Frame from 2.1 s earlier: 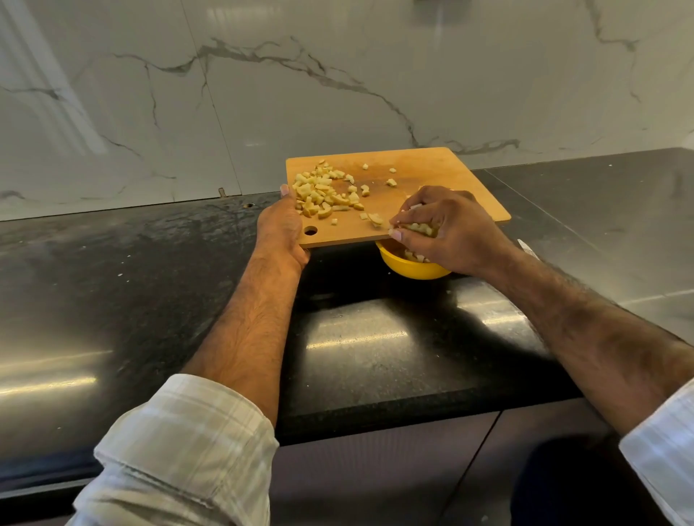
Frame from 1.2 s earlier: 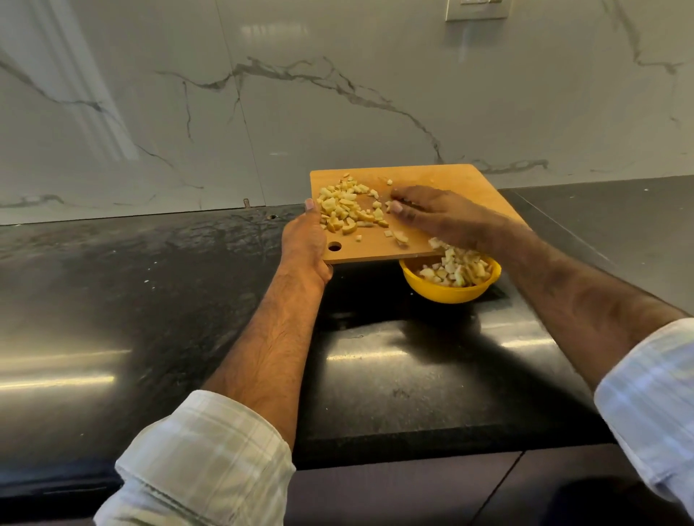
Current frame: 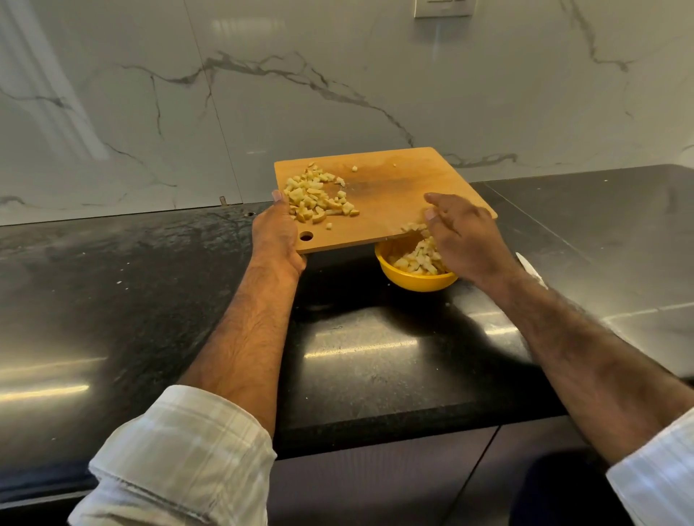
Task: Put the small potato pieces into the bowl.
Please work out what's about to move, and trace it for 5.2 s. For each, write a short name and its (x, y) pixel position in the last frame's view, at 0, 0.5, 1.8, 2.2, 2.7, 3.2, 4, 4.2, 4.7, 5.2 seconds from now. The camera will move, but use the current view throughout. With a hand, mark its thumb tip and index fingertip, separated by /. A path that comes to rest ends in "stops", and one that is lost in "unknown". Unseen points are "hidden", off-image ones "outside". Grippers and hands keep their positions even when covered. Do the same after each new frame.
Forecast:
wooden cutting board: (382, 197) (384, 202) (401, 198) (405, 200) (393, 201) (385, 200) (387, 197) (391, 197) (404, 197) (388, 196)
diced potato pieces: (317, 195) (320, 200) (321, 190) (380, 206) (408, 228) (410, 250) (411, 252) stops
left hand: (282, 192)/(299, 202) (287, 193)/(302, 204) (296, 195)/(313, 206) (299, 196)/(317, 207) (295, 195)/(310, 205) (287, 196)/(304, 204) (290, 196)/(306, 204) (294, 194)/(310, 205) (303, 192)/(322, 202) (290, 192)/(306, 200)
right hand: (430, 212)/(425, 196) (393, 240)/(394, 234) (329, 197)/(328, 185) (367, 212)/(359, 205) (389, 231)/(382, 223) (403, 246)/(388, 235) (403, 223)/(382, 218) (405, 222)/(392, 215) (360, 237)/(344, 228) (420, 216)/(402, 211)

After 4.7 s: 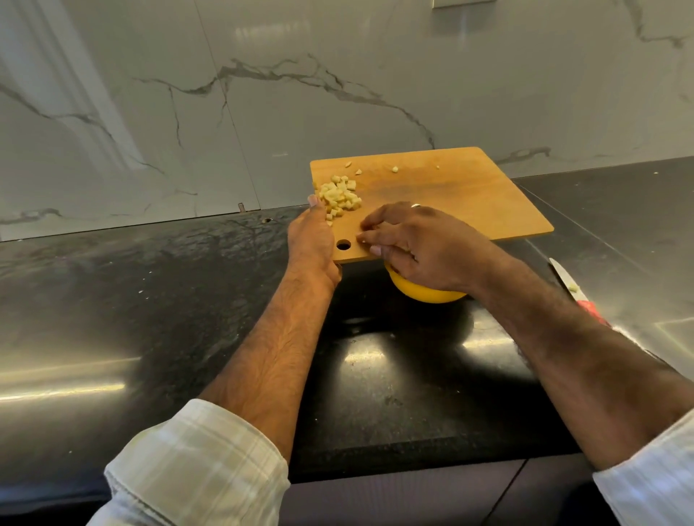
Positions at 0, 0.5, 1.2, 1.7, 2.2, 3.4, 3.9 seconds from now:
wooden cutting board: (423, 201) (405, 200) (403, 190) (407, 190) (425, 192) (424, 200) (423, 202)
diced potato pieces: (429, 267) (429, 267) (429, 267) (429, 267) (429, 267) (335, 192) (334, 193)
left hand: (316, 199)/(336, 208) (302, 199)/(320, 206) (297, 196)/(314, 204) (298, 196)/(318, 203) (309, 201)/(326, 204) (318, 208)/(332, 206) (315, 211)/(330, 204)
right hand: (374, 246)/(357, 237) (439, 223)/(419, 218) (450, 232)/(453, 243) (461, 229)/(461, 241) (359, 207)/(350, 164) (333, 204)/(314, 197) (319, 214)/(309, 199)

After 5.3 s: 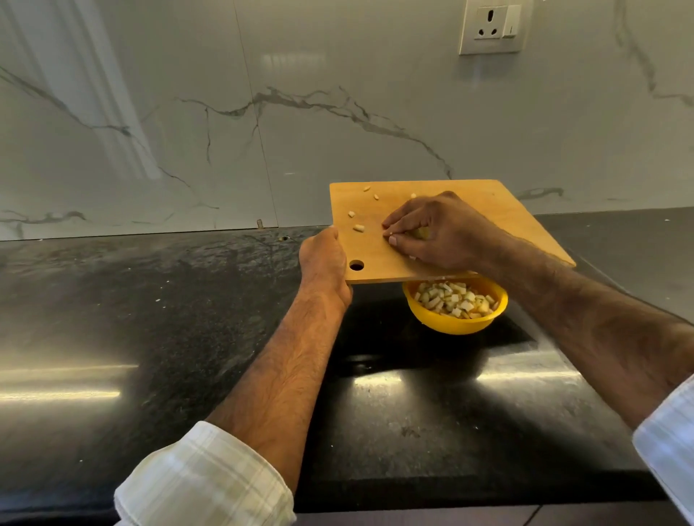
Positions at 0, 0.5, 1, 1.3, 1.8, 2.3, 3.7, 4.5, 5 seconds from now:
wooden cutting board: (441, 229) (427, 229) (423, 226) (432, 222) (439, 226) (425, 228) (405, 219) (402, 225) (297, 219)
diced potato pieces: (421, 232) (453, 281) (453, 296) stops
left hand: (338, 234)/(348, 236) (335, 237)/(344, 236) (331, 232)/(340, 233) (332, 225)/(345, 229) (335, 226)/(349, 228) (329, 229)/(339, 233) (318, 227)/(326, 227) (314, 237)/(318, 228) (179, 220)/(194, 217)
right hand: (392, 237)/(387, 235) (426, 267)/(419, 260) (439, 256)/(427, 242) (390, 198)/(406, 168) (342, 219)/(339, 204) (413, 244)/(405, 246) (475, 242)/(449, 241) (500, 259)/(499, 252) (413, 232)/(416, 233)

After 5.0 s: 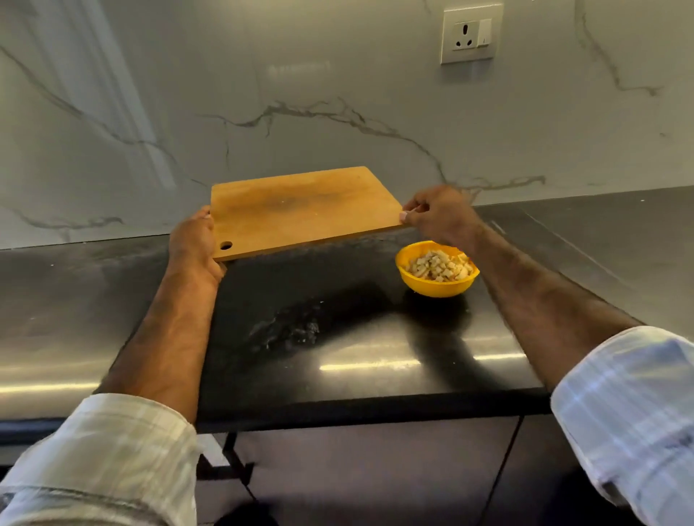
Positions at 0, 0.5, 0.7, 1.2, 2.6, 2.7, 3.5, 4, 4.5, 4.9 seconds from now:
wooden cutting board: (306, 210) (301, 236) (310, 248) (345, 259) (388, 274) stops
yellow bowl: (437, 270) (437, 270) (437, 270) (450, 271) (503, 231) (503, 231) (503, 231) (503, 231) (503, 231) (499, 215)
diced potato pieces: (438, 266) (438, 266) (438, 266) (447, 267) (502, 225) (502, 225) (502, 225) (502, 225) (502, 225) (497, 210)
left hand: (211, 213)/(223, 211) (218, 234)/(221, 228) (231, 243)/(238, 236) (275, 248)/(274, 251) (470, 201)/(455, 220) (473, 202)/(459, 222) (491, 233)/(487, 244) (473, 223)/(466, 238) (462, 227)/(459, 233) (463, 217)/(461, 221)
right hand: (403, 215)/(406, 216) (428, 234)/(420, 236) (430, 246)/(426, 242) (456, 244)/(454, 241) (551, 209)/(559, 215) (541, 206)/(538, 207) (552, 290)/(561, 279) (554, 277)/(566, 279) (537, 216)/(552, 213) (545, 217)/(542, 221)

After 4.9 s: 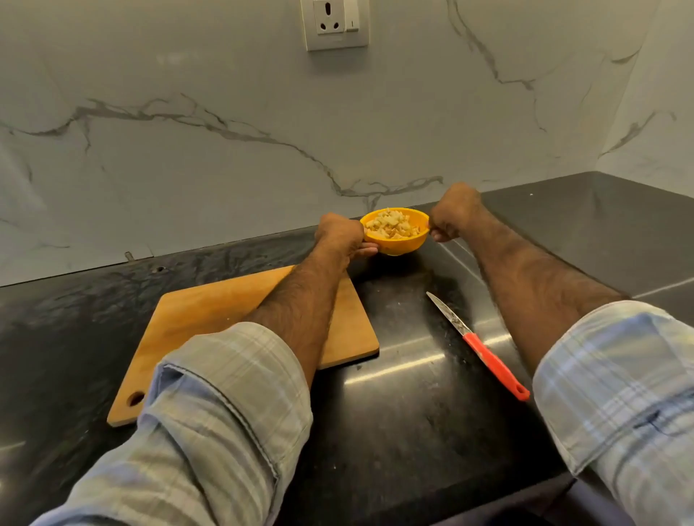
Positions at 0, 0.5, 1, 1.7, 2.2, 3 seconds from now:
red-handled knife: (477, 345) (477, 345) (473, 341) (337, 300) (339, 303) (352, 304)
left hand: (357, 234)/(356, 239) (364, 236)/(357, 250) (374, 271)/(370, 290) (267, 277)/(264, 290) (167, 309)/(151, 305) (159, 324)/(151, 313)
right hand: (442, 227)/(438, 234) (442, 281)/(450, 280) (471, 343)/(479, 341) (338, 293)/(345, 296) (347, 291)/(361, 291) (341, 308)/(361, 288)

